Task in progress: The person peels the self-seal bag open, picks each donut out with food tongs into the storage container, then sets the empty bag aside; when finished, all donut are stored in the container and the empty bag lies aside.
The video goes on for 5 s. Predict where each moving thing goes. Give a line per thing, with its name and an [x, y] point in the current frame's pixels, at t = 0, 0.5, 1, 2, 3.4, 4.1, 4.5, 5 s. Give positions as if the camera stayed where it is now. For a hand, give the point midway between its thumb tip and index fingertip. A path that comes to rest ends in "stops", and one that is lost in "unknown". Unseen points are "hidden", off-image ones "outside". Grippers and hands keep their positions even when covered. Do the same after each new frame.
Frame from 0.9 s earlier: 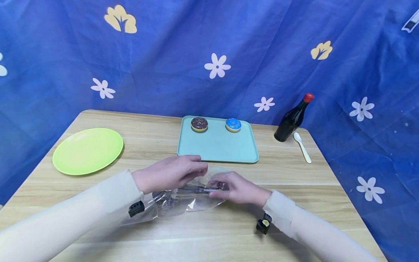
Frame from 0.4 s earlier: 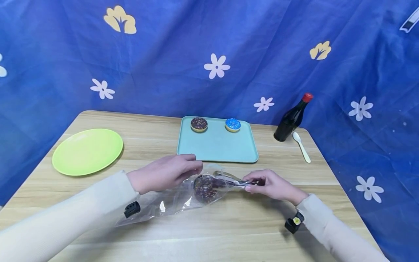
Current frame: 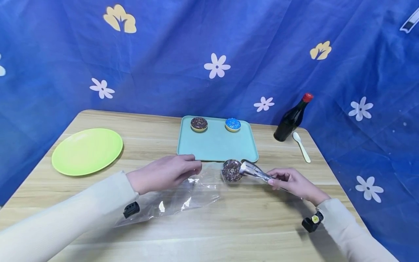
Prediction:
metal food tongs: [263, 175] [253, 161] [232, 154] [235, 155] [216, 180] [200, 181] [196, 177] [199, 175]
chocolate sprinkled donut: [232, 170] [220, 146] [199, 143] stops
right hand: [256, 181] [241, 161] [218, 156] [220, 154] [214, 184] [193, 181] [188, 179] [194, 176]

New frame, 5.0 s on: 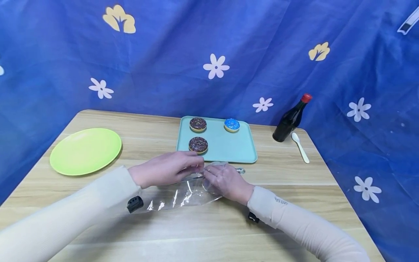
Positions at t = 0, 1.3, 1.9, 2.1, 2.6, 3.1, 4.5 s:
clear self-seal plastic bag: [175, 191] [168, 185] [169, 190] [170, 190] [173, 192] [173, 195] [176, 193]
metal food tongs: [198, 175] [258, 161] [260, 164] [261, 166] [262, 168] [260, 162] [283, 157]
blue frosted donut: hidden [231, 153] [231, 143] [232, 144] stops
left hand: [187, 173] [174, 170] [175, 175] [175, 177] [176, 179] [177, 181] [186, 184]
right hand: [193, 176] [250, 166] [244, 161] [245, 163] [245, 165] [244, 161] [274, 161]

